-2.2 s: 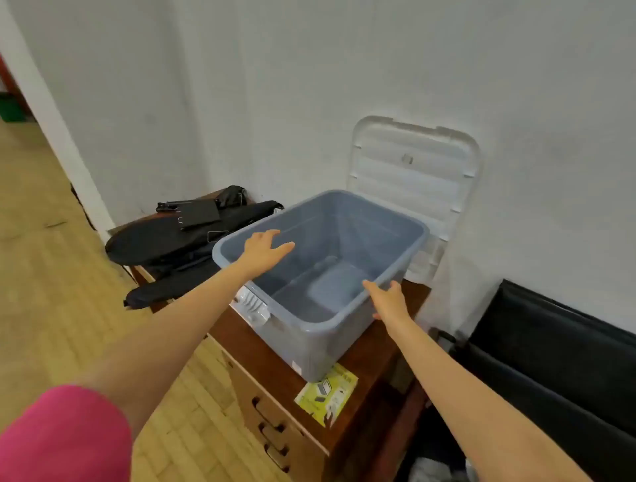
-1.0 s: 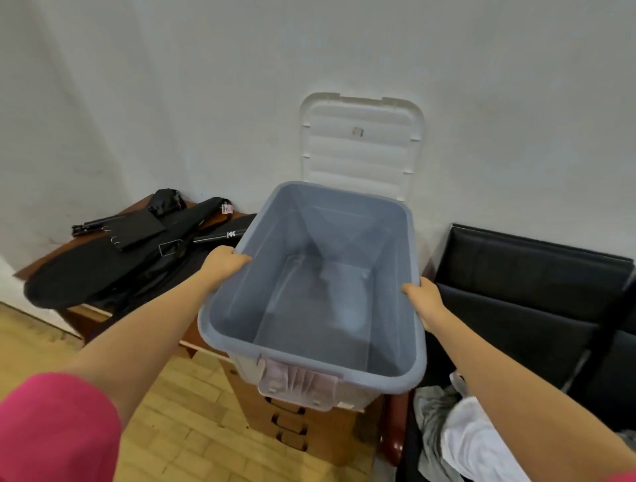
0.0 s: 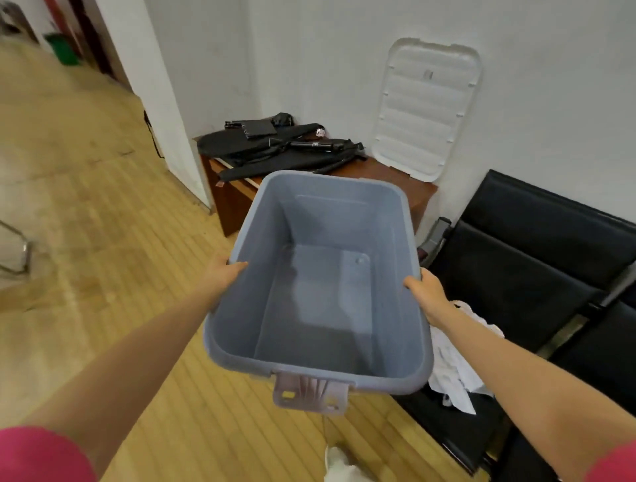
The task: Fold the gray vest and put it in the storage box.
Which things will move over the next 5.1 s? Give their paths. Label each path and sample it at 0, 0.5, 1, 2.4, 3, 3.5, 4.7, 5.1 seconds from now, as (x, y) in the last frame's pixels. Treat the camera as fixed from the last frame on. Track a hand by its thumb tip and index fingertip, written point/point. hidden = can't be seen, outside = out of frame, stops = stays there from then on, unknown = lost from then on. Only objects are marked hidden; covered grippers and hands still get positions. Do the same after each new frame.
gray plastic storage box: (320, 286) (325, 391) (361, 458) outside outside outside hidden hidden
gray vest: hidden hidden (571, 433) (571, 433) (571, 433) (571, 433) outside outside
left hand: (249, 260)/(242, 263) (233, 392)/(227, 402) (294, 481)/outside outside (337, 438)/(347, 445) (470, 389)/(477, 397) (606, 415)/(610, 417) (605, 394)/(607, 404)
right hand: (406, 282)/(404, 273) (397, 348)/(391, 347) (411, 400)/(410, 413) (352, 436)/(349, 440) (390, 414)/(388, 424) (519, 401)/(511, 410) outside outside

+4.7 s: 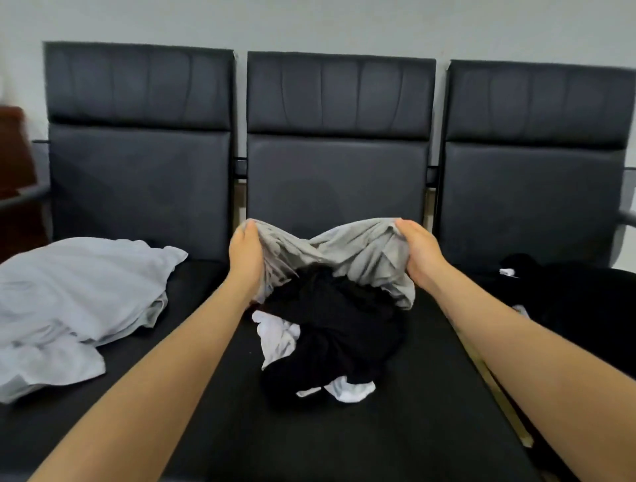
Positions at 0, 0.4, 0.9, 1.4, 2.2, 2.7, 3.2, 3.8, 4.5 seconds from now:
gray vest: (338, 253) (325, 218) (295, 313) (283, 321) (271, 475) (248, 405) (240, 394) (252, 452) (266, 397)
left hand: (253, 226)/(267, 232) (208, 175)/(218, 188) (243, 285)/(249, 290) (296, 293)/(294, 303) (295, 361)/(280, 385) (229, 315)/(214, 337) (250, 277)/(248, 288) (241, 330)/(244, 338) (246, 258)/(246, 268)
right hand: (390, 227)/(386, 232) (411, 148)/(387, 158) (373, 257)/(370, 258) (382, 300)/(385, 310) (351, 358)/(367, 363) (288, 281)/(304, 295) (352, 249)/(360, 266) (329, 338)/(337, 347) (378, 279)/(381, 299)

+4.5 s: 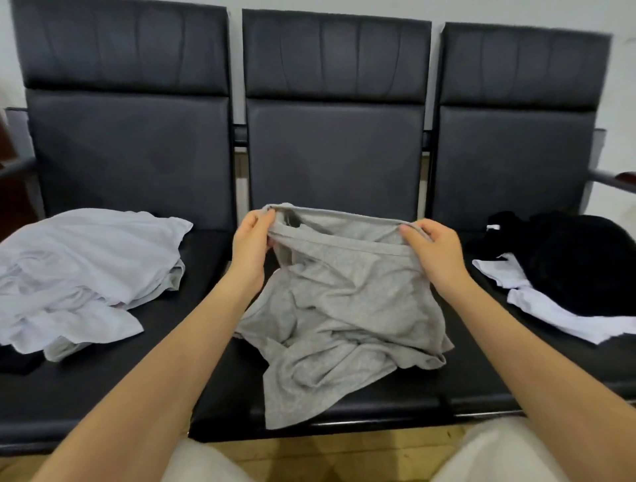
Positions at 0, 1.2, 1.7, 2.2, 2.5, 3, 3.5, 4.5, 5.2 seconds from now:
gray vest: (343, 308) (334, 327) (327, 338) (327, 335) (327, 332) (331, 294) (390, 72) (324, 279) (322, 322)
left hand: (274, 214)/(276, 222) (265, 235)/(275, 237) (266, 261)/(272, 265) (255, 266)/(264, 269) (256, 263)/(265, 266) (243, 190)/(255, 193) outside (278, 187)/(280, 188) (253, 267)/(254, 275)
right hand: (399, 226)/(404, 243) (371, 241)/(362, 254) (314, 257)/(323, 266) (313, 279)/(339, 290) (312, 287)/(338, 294) (366, 180)/(357, 186) outside (350, 189)/(350, 187) (395, 230)/(392, 235)

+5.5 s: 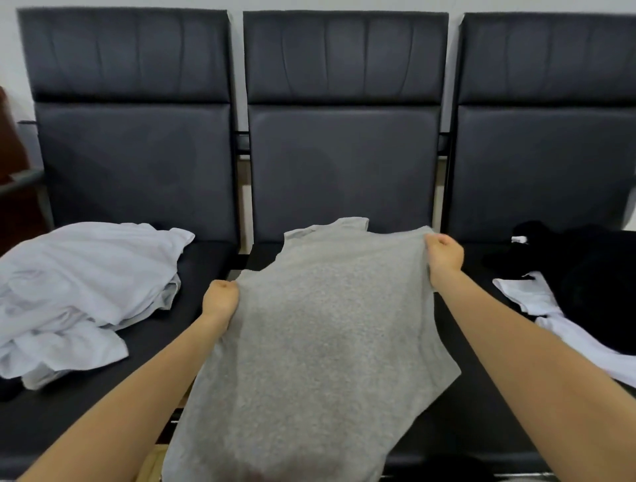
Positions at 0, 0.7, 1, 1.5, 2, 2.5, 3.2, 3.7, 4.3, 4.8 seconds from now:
gray vest: (318, 353) (321, 388) (320, 393) (351, 415) (333, 389) (324, 302) (324, 281) (340, 399) (344, 394) (346, 338)
left hand: (231, 286)/(231, 294) (247, 369)/(242, 379) (240, 396)/(226, 419) (203, 362)/(208, 368) (242, 326)/(231, 329) (282, 233)/(279, 241) (265, 168)/(270, 174) (301, 329)/(282, 349) (298, 282)/(283, 285) (289, 221)/(271, 226)
right hand: (427, 236)/(422, 239) (431, 336)/(422, 325) (422, 396)/(444, 392) (478, 338)/(471, 344) (414, 294)/(419, 295) (363, 216)/(372, 227) (364, 166)/(360, 169) (372, 304)/(396, 327) (364, 278)/(372, 273) (385, 221)/(399, 218)

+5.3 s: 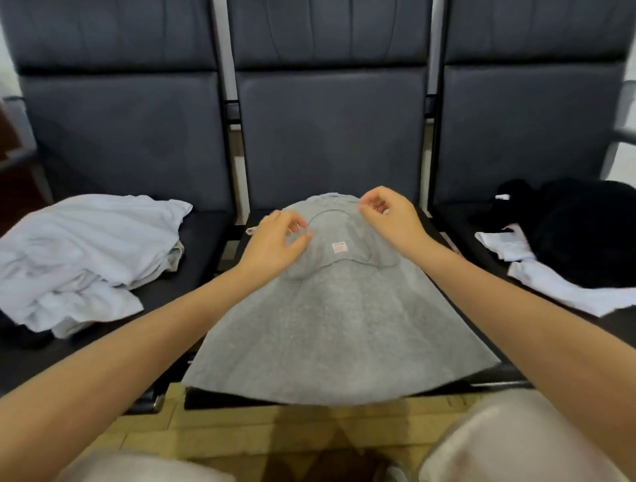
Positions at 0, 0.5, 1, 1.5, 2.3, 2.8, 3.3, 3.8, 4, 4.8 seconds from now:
gray vest: (338, 308) (338, 308) (331, 281) (335, 276) (338, 288) (330, 283) (330, 287) (336, 281) (341, 281) (351, 335)
left hand: (308, 232)/(306, 227) (324, 373)/(320, 362) (301, 313)/(303, 310) (301, 300)/(291, 320) (288, 298)/(284, 314) (304, 323)/(294, 321) (300, 297)/(285, 315) (255, 301)/(255, 299) (242, 293)/(251, 298) (261, 356)/(243, 375)
right hand: (362, 205)/(359, 204) (358, 384)/(358, 361) (358, 315)/(358, 313) (377, 304)/(373, 307) (328, 376)/(343, 344) (355, 316)/(360, 313) (342, 334)/(354, 328) (435, 274)/(439, 287) (439, 265)/(437, 277) (434, 341)/(464, 353)

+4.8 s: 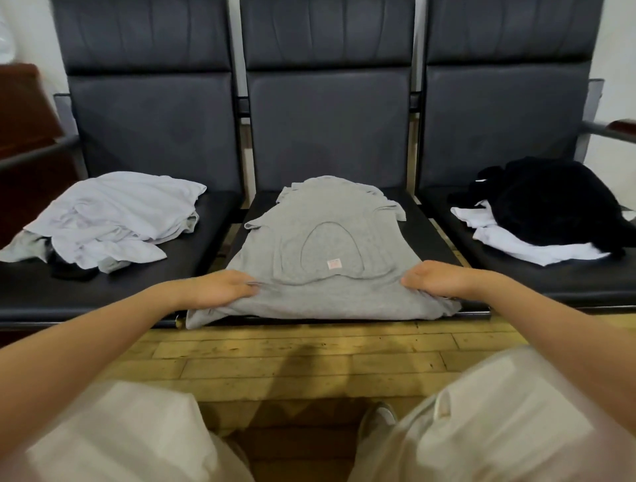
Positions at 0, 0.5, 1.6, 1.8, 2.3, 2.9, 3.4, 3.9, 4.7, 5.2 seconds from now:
gray vest: (328, 263) (325, 247) (320, 236) (323, 237) (332, 253) (342, 274) (303, 277) (315, 278) (321, 268) (312, 281)
left hand: (259, 288)/(244, 303) (230, 215)/(243, 218) (254, 245)/(231, 256) (253, 247)/(246, 250) (250, 262)/(240, 257) (280, 256)/(282, 238) (269, 248)/(277, 248) (310, 242)/(303, 256) (284, 250)/(276, 259) (262, 228)/(278, 251)
right hand: (399, 279)/(420, 284) (408, 212)/(405, 218) (375, 230)/(388, 243) (382, 232)/(399, 241) (419, 251)/(426, 259) (425, 240)/(428, 247) (323, 231)/(319, 239) (355, 238)/(363, 248) (344, 229)/(344, 232) (309, 230)/(307, 251)

